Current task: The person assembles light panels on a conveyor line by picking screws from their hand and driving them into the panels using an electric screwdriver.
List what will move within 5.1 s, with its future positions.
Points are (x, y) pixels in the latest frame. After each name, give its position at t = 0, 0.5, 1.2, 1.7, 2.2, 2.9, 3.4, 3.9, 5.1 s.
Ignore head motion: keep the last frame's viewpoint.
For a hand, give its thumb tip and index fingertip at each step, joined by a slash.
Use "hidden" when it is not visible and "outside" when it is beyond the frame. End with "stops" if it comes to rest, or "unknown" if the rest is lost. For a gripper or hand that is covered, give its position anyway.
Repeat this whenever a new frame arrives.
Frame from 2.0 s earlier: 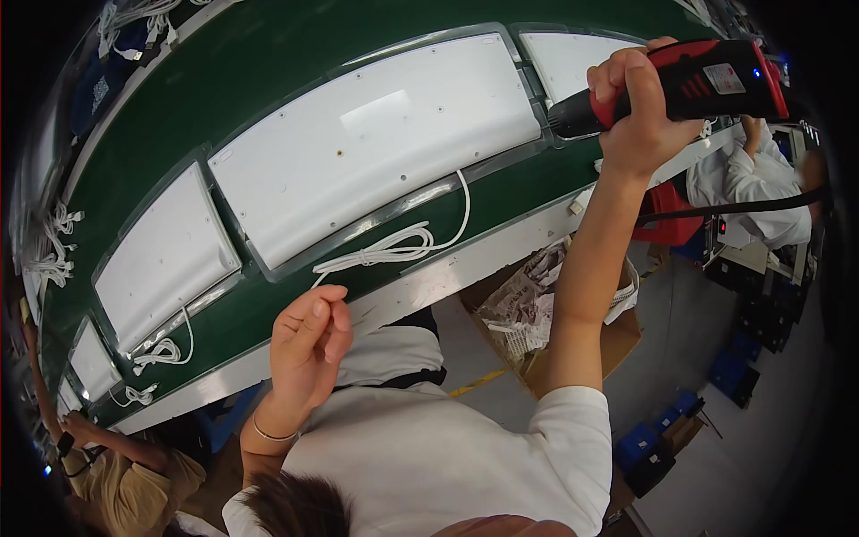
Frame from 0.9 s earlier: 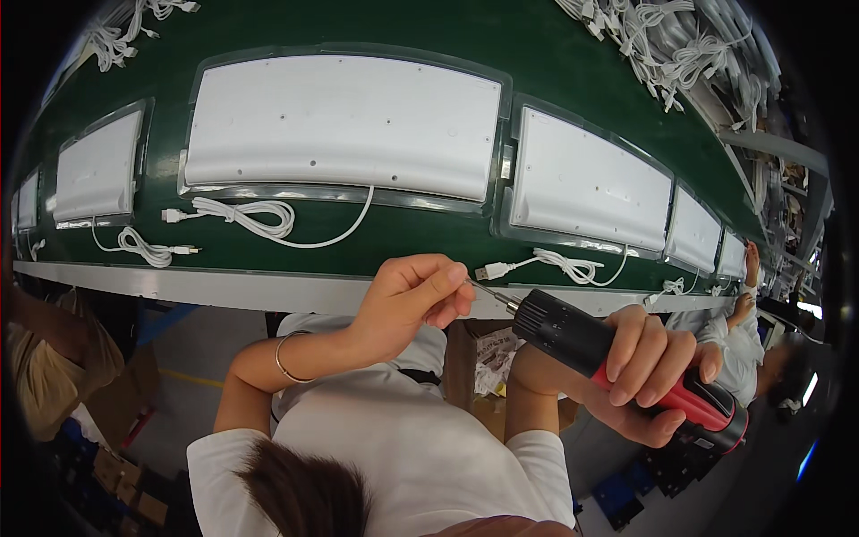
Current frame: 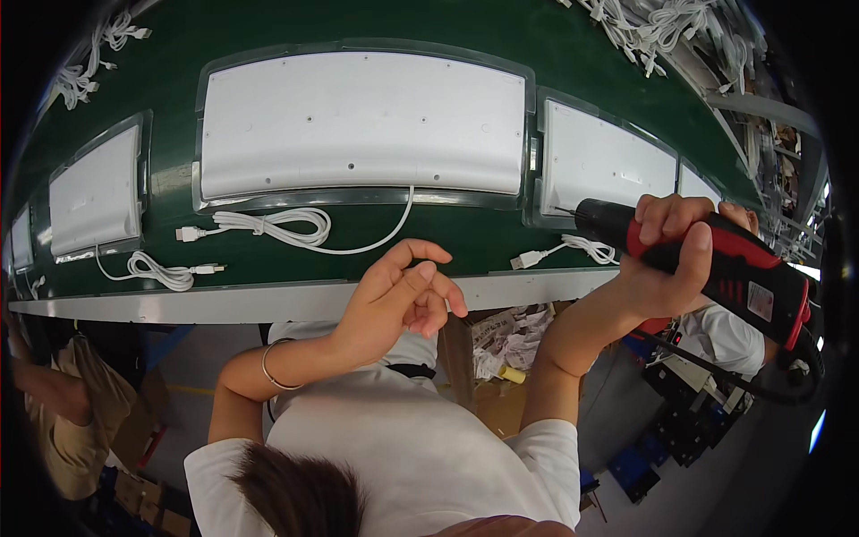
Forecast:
red and black electric screwdriver: (695, 258) (700, 258) (661, 358) (666, 353) (658, 354) (728, 205) (723, 193) (731, 238) (648, 357)
left hand: (434, 270)/(461, 275) (443, 261)/(467, 262) (515, 263)/(525, 266) (540, 266)/(544, 282) (515, 258)/(531, 267) (397, 235)/(423, 226) (365, 235)/(397, 234) (420, 253)/(437, 259) (482, 259)/(462, 301)
right hand: (701, 233)/(733, 199) (694, 225)/(715, 208) (700, 406)/(728, 369) (702, 399)/(731, 358) (689, 408)/(726, 368) (734, 179)/(736, 179) (720, 166)/(721, 165) (740, 215)/(743, 217) (699, 411)/(736, 359)

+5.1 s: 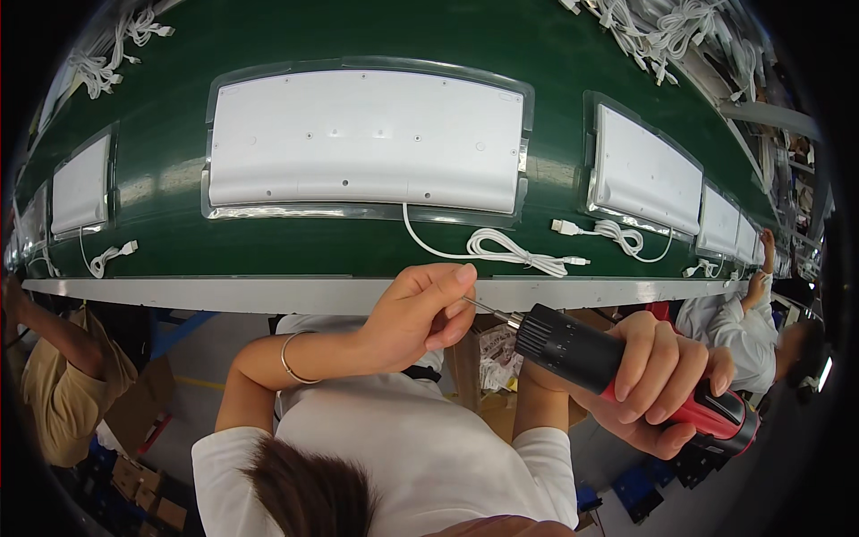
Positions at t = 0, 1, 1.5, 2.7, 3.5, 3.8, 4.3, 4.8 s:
red and black electric screwdriver: (635, 377) (719, 242) (718, 210) (673, 366) (590, 384) (577, 381) (709, 232) (698, 181)
left hand: (465, 269)/(444, 310) (382, 300)/(409, 297) (355, 275)/(380, 281) (410, 281)/(432, 269) (420, 280)/(443, 280) (406, 283)/(437, 283) (326, 276)/(368, 269) (291, 208)/(318, 211)
right hand: (688, 439)/(734, 382) (728, 207)/(739, 206) (721, 180)/(726, 185) (697, 428)/(739, 339) (635, 467)/(698, 398) (626, 470)/(691, 397) (723, 203)/(733, 195) (670, 138)/(678, 135)

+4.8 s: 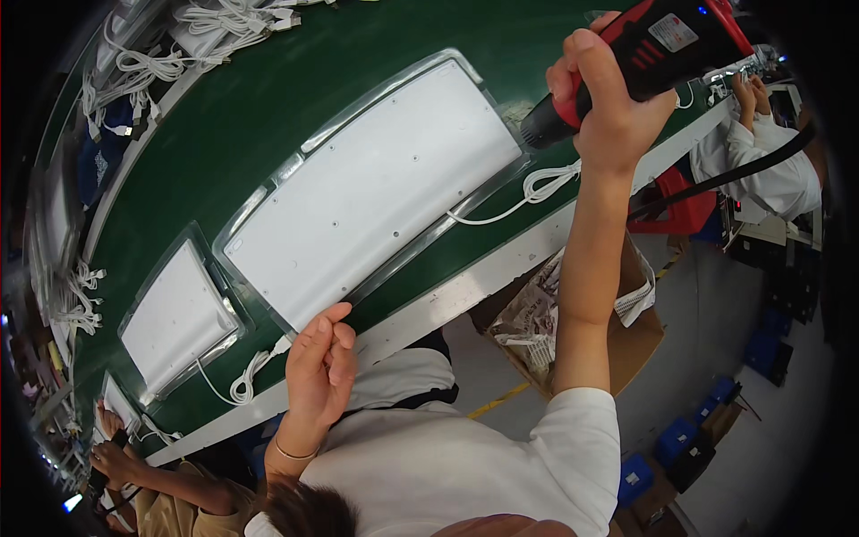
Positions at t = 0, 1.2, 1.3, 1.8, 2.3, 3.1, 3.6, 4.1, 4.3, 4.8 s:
red and black electric screwdriver: (634, 60) (626, 357) (624, 358) (656, 318) (629, 209) (570, 446) (744, 263) (773, 141) (755, 92) (738, 83)
left hand: (321, 322)/(344, 310) (430, 326)/(451, 339) (432, 328)/(453, 344) (419, 345)/(427, 303) (394, 378)/(406, 337) (396, 359)/(416, 354) (605, 251)/(615, 243) (617, 219)/(628, 206) (618, 223)/(626, 209) (611, 201)/(620, 195)
right hand: (578, 40)/(583, 29) (712, 415)/(749, 325) (705, 417)/(742, 326) (736, 358)/(773, 258) (632, 176)/(627, 109) outside/(700, 497) (792, 301)/(803, 241) unknown

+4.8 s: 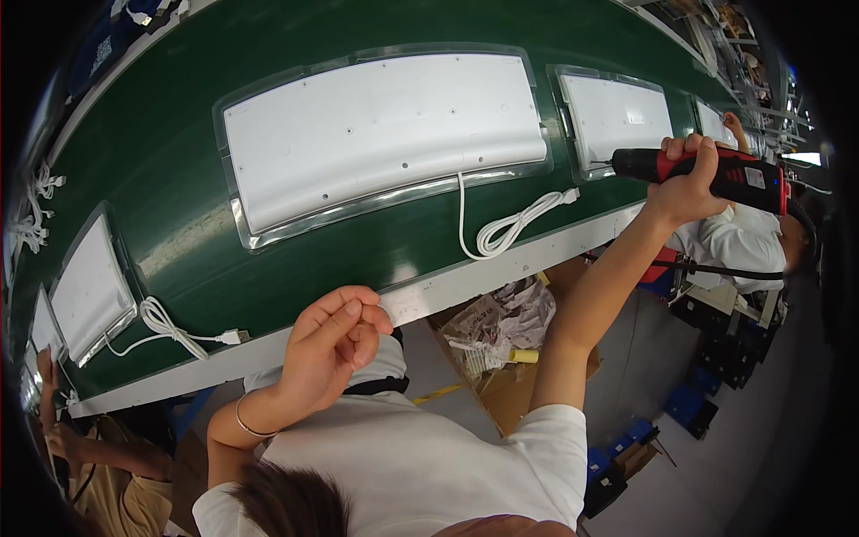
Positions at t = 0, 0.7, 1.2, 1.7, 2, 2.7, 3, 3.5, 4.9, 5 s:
red and black electric screwdriver: (701, 173) (703, 370) (159, 455) (150, 449) (138, 447) (131, 461) (132, 441) (139, 467) (115, 467) (117, 465)
white light panel with cable: (385, 132) (385, 132) (385, 132) (419, 133) (350, 107) hidden hidden hidden hidden hidden
left hand: (355, 306)/(374, 301) (324, 409)/(303, 414) (125, 462)/(143, 446) (142, 460)/(146, 438) (130, 455)/(137, 436) (125, 465)/(127, 449) (124, 447)/(133, 427) (135, 467)/(146, 450) (113, 391)/(125, 402) (114, 390)/(123, 396)
right hand: (703, 141)/(712, 137) (735, 422)/(749, 381) outside/(324, 524) (526, 169)/(569, 194) (637, 142)/(597, 128) unknown

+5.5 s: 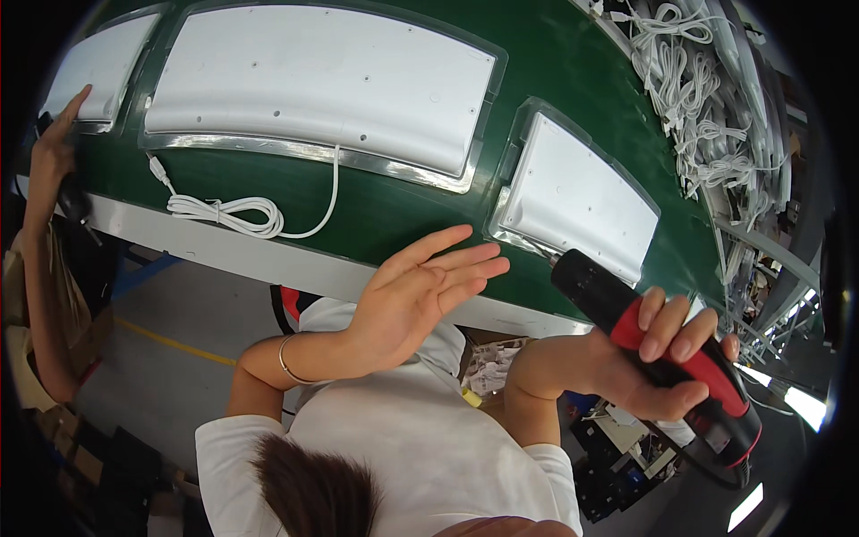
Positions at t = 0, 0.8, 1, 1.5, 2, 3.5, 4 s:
red and black electric screwdriver: (658, 349) (669, 308) (665, 312) (676, 349) (629, 402) (724, 362) (729, 337)
left hand: (446, 265)/(472, 229) (443, 300)/(482, 275) (438, 302)/(472, 274) (539, 296)/(566, 284) (551, 333)/(575, 318) (647, 366)/(649, 358) (675, 343)/(676, 338)
right hand: (701, 406)/(739, 344) (681, 296)/(714, 262) (666, 293)/(701, 267) (685, 333)/(708, 326) (650, 430)/(675, 398) (732, 355)/(737, 350) (732, 329)/(736, 326)

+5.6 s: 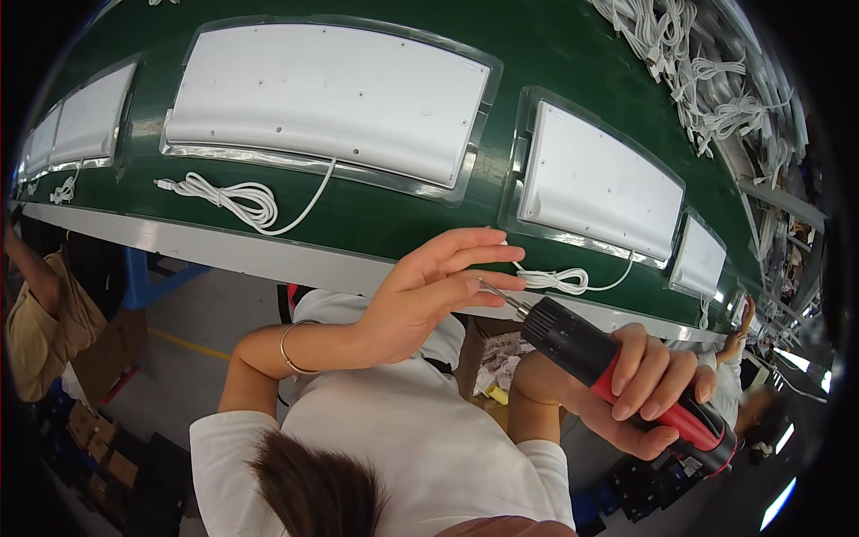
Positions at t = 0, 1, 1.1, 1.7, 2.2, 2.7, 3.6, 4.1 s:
red and black electric screwdriver: hidden (564, 389) (586, 389) (661, 235) (673, 223) (624, 525) (437, 436) (192, 396)
left hand: (478, 288)/(507, 251) (385, 242)/(417, 251) (375, 219)/(414, 236) (311, 226)/(330, 228) (187, 204)/(198, 219) unknown

